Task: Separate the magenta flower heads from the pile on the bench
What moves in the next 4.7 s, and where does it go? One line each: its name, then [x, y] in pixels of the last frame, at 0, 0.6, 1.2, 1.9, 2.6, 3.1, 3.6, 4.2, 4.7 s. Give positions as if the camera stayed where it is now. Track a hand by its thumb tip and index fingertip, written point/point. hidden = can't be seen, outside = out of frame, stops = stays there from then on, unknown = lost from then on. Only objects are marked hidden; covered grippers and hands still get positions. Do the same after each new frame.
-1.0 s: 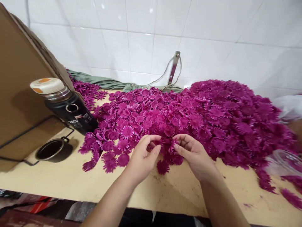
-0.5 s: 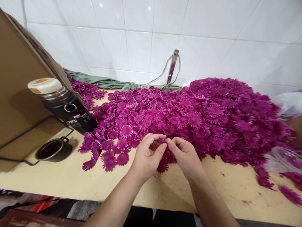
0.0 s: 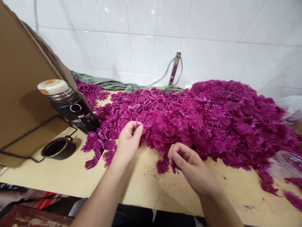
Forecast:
magenta flower head: [174, 164] [173, 148] [168, 149] [121, 111] hidden hidden hidden hidden hidden
magenta flower head: hidden hidden hidden hidden hidden [167, 136] [163, 140] [166, 142] [162, 144]
left hand: [145, 129]/[146, 129] [173, 152]/[173, 146] [167, 146]/[170, 148] [118, 117]/[124, 113] [136, 115]/[138, 112] [173, 132]/[171, 142] [168, 136]/[160, 145] [171, 146]/[167, 148] [165, 141]/[157, 150]
right hand: [170, 151]/[174, 161] [172, 140]/[176, 154] [167, 146]/[171, 157] [181, 144]/[179, 137] [172, 141]/[169, 139] [167, 138]/[164, 135] [170, 134]/[170, 126] [172, 132]/[167, 135] [166, 135]/[164, 128]

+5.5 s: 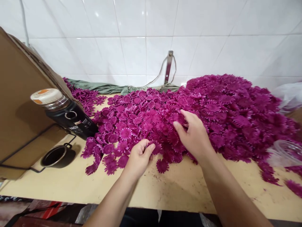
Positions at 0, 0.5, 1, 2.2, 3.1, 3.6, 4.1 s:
magenta flower head: [156, 147] [158, 146] [155, 146] [148, 149] stops
left hand: [159, 143]/[151, 153] [164, 146]/[158, 152] [156, 144]/[153, 152] [148, 141]/[144, 155] [148, 142]/[146, 154] [148, 151]/[146, 157] [148, 144]/[142, 157]
right hand: [176, 120]/[178, 113] [163, 141]/[160, 143] [157, 146]/[157, 144] [149, 151]/[150, 151] [148, 150]/[149, 151] [177, 117]/[178, 116] [147, 150]/[147, 149]

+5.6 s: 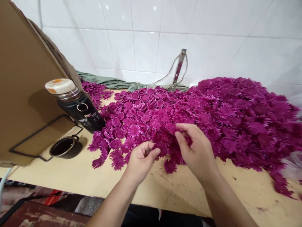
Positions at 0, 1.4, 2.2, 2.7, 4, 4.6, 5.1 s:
left hand: [163, 148]/[157, 154] [160, 144]/[150, 155] [161, 147]/[154, 155] [162, 148]/[152, 159] [160, 151]/[150, 162] [160, 151]/[153, 154] [157, 150]/[149, 158]
right hand: [178, 132]/[175, 127] [163, 149]/[162, 143] [178, 138]/[172, 134] [159, 149]/[163, 153] [161, 152]/[162, 153] [176, 135]/[174, 130] [155, 155]/[158, 156]

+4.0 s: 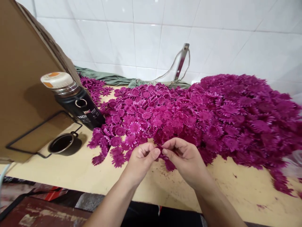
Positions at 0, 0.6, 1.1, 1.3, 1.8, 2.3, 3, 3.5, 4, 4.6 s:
magenta flower head: [160, 151] [161, 149] [157, 150] [157, 150] [151, 150] [166, 150] [159, 149] [161, 146] [156, 149] [157, 148]
magenta flower head: hidden hidden hidden hidden [185, 137] [172, 150] hidden hidden hidden hidden
left hand: [162, 149]/[151, 160] [161, 149]/[154, 152] [159, 148]/[150, 156] [159, 148]/[148, 156] [149, 143]/[147, 144] [170, 154]/[168, 143] [161, 145]/[155, 154] [165, 144]/[159, 152] [158, 146]/[155, 149] [159, 139]/[151, 154]
right hand: [162, 150]/[164, 151] [178, 132]/[176, 128] [156, 153]/[159, 154] [154, 149]/[160, 155] [188, 134]/[188, 135] [167, 151]/[168, 153] [159, 153]/[161, 146] [161, 142]/[160, 145] [172, 135]/[171, 128] [156, 150]/[154, 149]

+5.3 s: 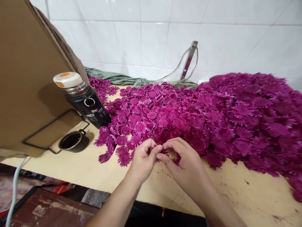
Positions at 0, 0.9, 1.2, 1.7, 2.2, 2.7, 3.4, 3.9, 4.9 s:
magenta flower head: [162, 150] [162, 150] [162, 151] [161, 150] [156, 151] [171, 150] [163, 147] [179, 160] [168, 133]
left hand: [166, 145]/[155, 155] [164, 145]/[155, 154] [164, 146]/[157, 155] [160, 147]/[154, 151] [155, 150]/[150, 154] [171, 145]/[159, 155] [161, 146]/[161, 137] [183, 158]/[182, 159] [172, 136]/[170, 133]
right hand: [162, 152]/[162, 151] [160, 151]/[161, 148] [163, 152]/[160, 152] [174, 143]/[174, 141] [214, 128]/[210, 132] [180, 144]/[180, 139] [199, 143]/[197, 145] [181, 172]/[183, 159] [230, 134]/[227, 127]

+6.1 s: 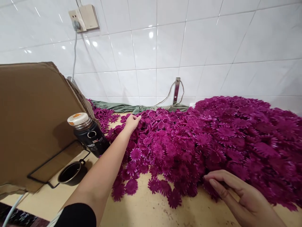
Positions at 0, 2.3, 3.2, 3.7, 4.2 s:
left hand: [139, 116]/[137, 116] [211, 220]/outside [188, 182]/[189, 170] [196, 185]/[201, 177] [177, 179]/[185, 181]
right hand: [209, 184]/[204, 181] outside [199, 169]/[202, 178] [194, 175]/[192, 183] [188, 190]/[193, 184]

